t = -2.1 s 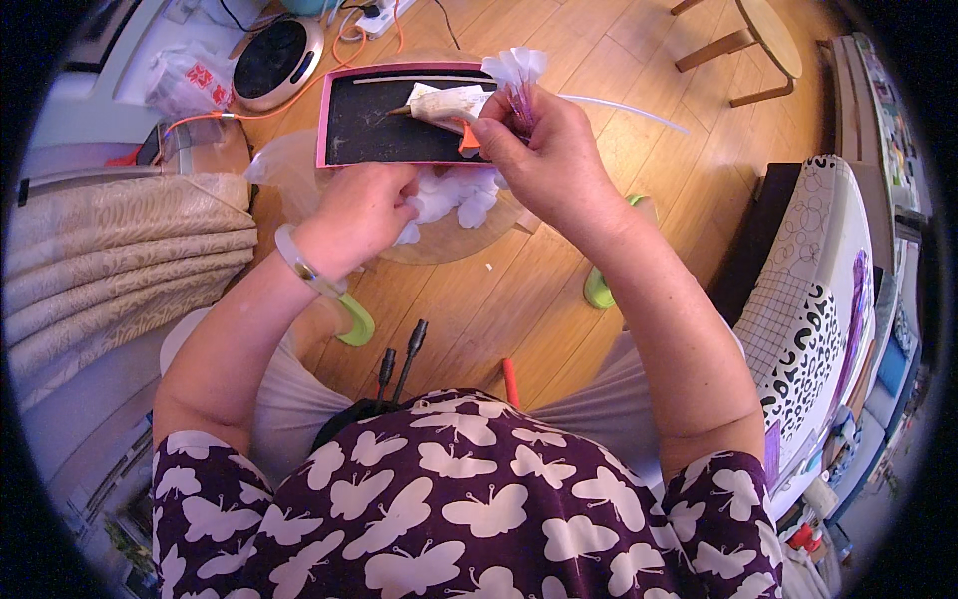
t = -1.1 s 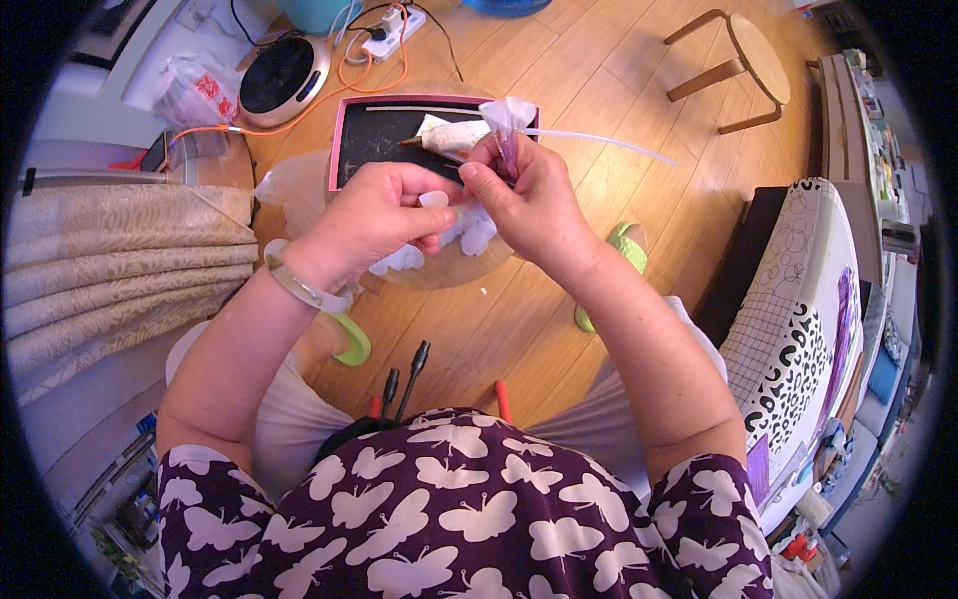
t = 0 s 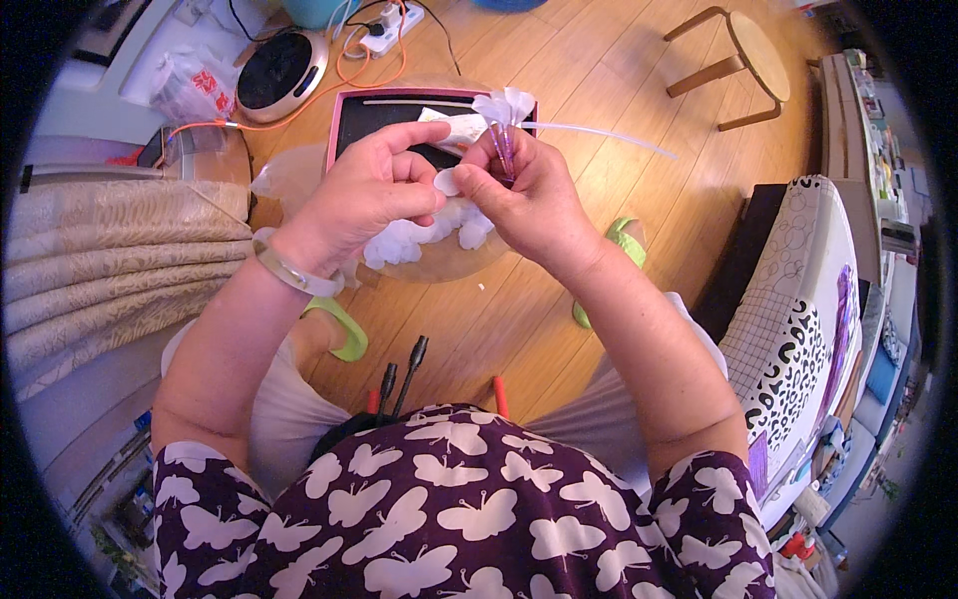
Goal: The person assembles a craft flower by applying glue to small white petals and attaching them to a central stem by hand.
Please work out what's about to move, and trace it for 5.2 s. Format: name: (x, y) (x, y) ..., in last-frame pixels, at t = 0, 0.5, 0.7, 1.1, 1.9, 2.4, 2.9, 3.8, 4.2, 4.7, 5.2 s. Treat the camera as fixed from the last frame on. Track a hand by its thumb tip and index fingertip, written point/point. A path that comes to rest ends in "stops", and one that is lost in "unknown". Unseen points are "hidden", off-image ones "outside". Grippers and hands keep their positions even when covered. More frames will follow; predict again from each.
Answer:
bunch of purple wire stems with white petals: (504, 135) (508, 132) (552, 106) (518, 124) stops
small white fabric petal: (448, 181) (450, 170) (453, 189) (471, 201) (509, 230) (514, 232) (460, 193) (385, 143) (392, 144) stops
left hand: (439, 201)/(451, 147) (445, 167)/(454, 171) (448, 187)/(445, 190) (476, 209)/(473, 214) (501, 226)/(503, 233) (506, 228)/(504, 235) (499, 231)/(493, 236) (376, 138)/(378, 138) (384, 137)/(387, 137) (387, 135)/(392, 135) (389, 130)/(392, 131)
right hand: (454, 178)/(469, 180) (465, 161)/(479, 165) (509, 128)/(518, 136) (485, 146)/(499, 153) stops

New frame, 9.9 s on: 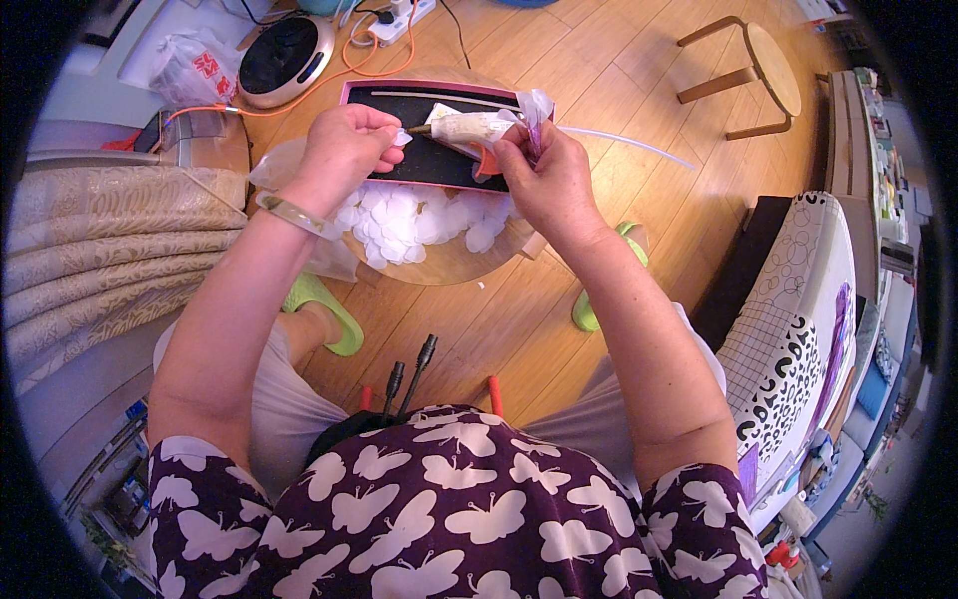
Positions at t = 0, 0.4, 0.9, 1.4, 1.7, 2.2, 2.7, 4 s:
bunch of purple wire stems with white petals: (534, 124) (535, 124) (534, 127) (539, 123) (548, 154) (559, 147) (555, 148) (550, 146)
small white fabric petal: (403, 138) (395, 133) (404, 128) (399, 132) (440, 163) (464, 173) (464, 175) (471, 181)
left hand: (397, 126)/(397, 127) (388, 123)/(389, 120) (396, 116)/(397, 116) (389, 122)/(391, 119) (431, 151)/(434, 139) (455, 162)/(458, 151) (461, 162)/(464, 151) (452, 191)/(466, 180)
right hand: (500, 148)/(510, 152) (499, 147)/(510, 151) (497, 147)/(510, 152) (502, 146)/(513, 149) (488, 185)/(493, 193) (493, 173)/(494, 177) (486, 172)/(484, 174) (483, 175)/(485, 183)

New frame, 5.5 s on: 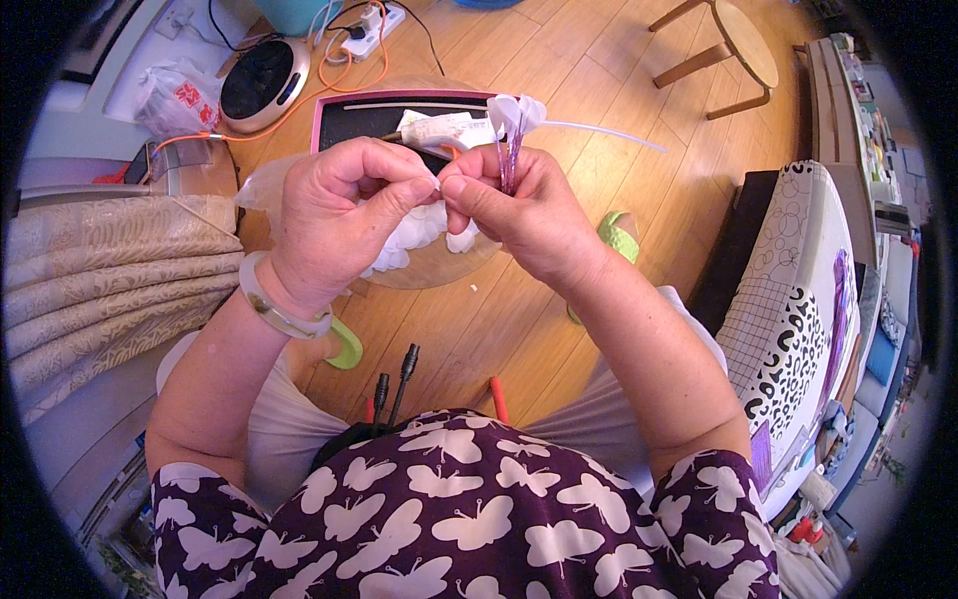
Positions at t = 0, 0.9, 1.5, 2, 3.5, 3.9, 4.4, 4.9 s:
small white fabric petal: (437, 184) (436, 182) (437, 177) (431, 172) (423, 162) (429, 162) (435, 171) (438, 174)
left hand: (425, 186)/(425, 186) (426, 184)/(422, 183) (424, 188)/(427, 181) (422, 178)/(421, 177) (414, 175)/(404, 158) (415, 181)/(414, 162) (424, 180)/(422, 174) (429, 176)/(429, 176)
right hand: (447, 180)/(439, 190) (437, 188)/(441, 198) (444, 183)/(449, 191) (439, 180)/(447, 188) (449, 172)/(453, 179) (449, 168)/(450, 168) (440, 183)/(438, 173) (440, 177)/(447, 184)

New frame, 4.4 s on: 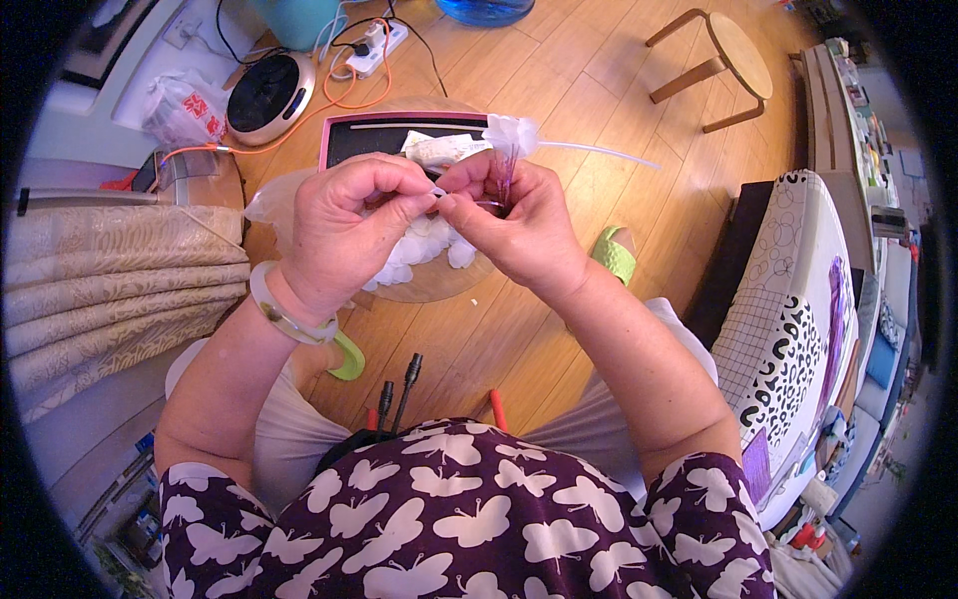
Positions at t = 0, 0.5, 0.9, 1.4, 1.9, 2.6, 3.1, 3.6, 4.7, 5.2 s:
bunch of purple wire stems with white petals: (507, 159) (495, 164) (502, 162) (480, 177) (472, 179) (466, 188) (467, 183) (476, 160) (461, 162) (466, 168)
small white fabric petal: (439, 192) (441, 194) (441, 194) (507, 245) hidden hidden hidden hidden hidden hidden
left hand: (428, 200)/(426, 195) (432, 196)/(432, 196) (435, 197)/(432, 195) (431, 181)/(429, 143) (448, 174)/(452, 155) (449, 176)/(450, 167) (464, 182)/(456, 185) (439, 168)/(436, 170) (416, 162)/(413, 173) (425, 170)/(426, 184)
right hand: (443, 202)/(441, 193) (443, 197)/(449, 203) (446, 199)/(449, 201) (446, 206)/(445, 218) (435, 211)/(439, 234) (476, 182)/(450, 245) (462, 199)/(450, 250) (459, 184)/(442, 201) (454, 175)/(443, 183) (445, 229)/(439, 187)

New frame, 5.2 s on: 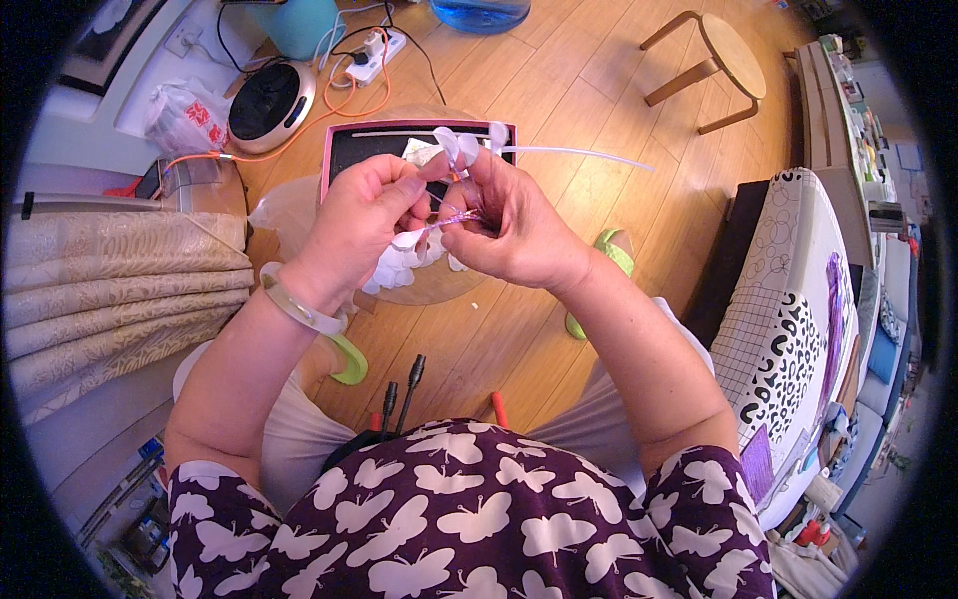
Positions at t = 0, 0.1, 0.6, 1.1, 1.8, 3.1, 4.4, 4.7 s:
bunch of purple wire stems with white petals: (463, 174) (467, 169) (491, 147) (507, 150) (556, 145) (534, 150) (524, 148) (496, 159)
small white fabric petal: hidden hidden hidden hidden hidden hidden (383, 221) (425, 198)
left hand: (424, 176)/(425, 189) (419, 176)/(423, 191) (419, 171)/(421, 183) (418, 173)/(422, 184) (373, 226)/(369, 224) (398, 280)/(397, 273) (383, 222)/(378, 221) (409, 192)/(411, 192)
right hand: (444, 231)/(437, 192) (442, 231)/(438, 197) (470, 159)/(464, 173) (451, 181)/(454, 188) (497, 166)/(500, 179) (475, 173)/(482, 178) (471, 169)/(481, 180) (448, 180)/(454, 187)

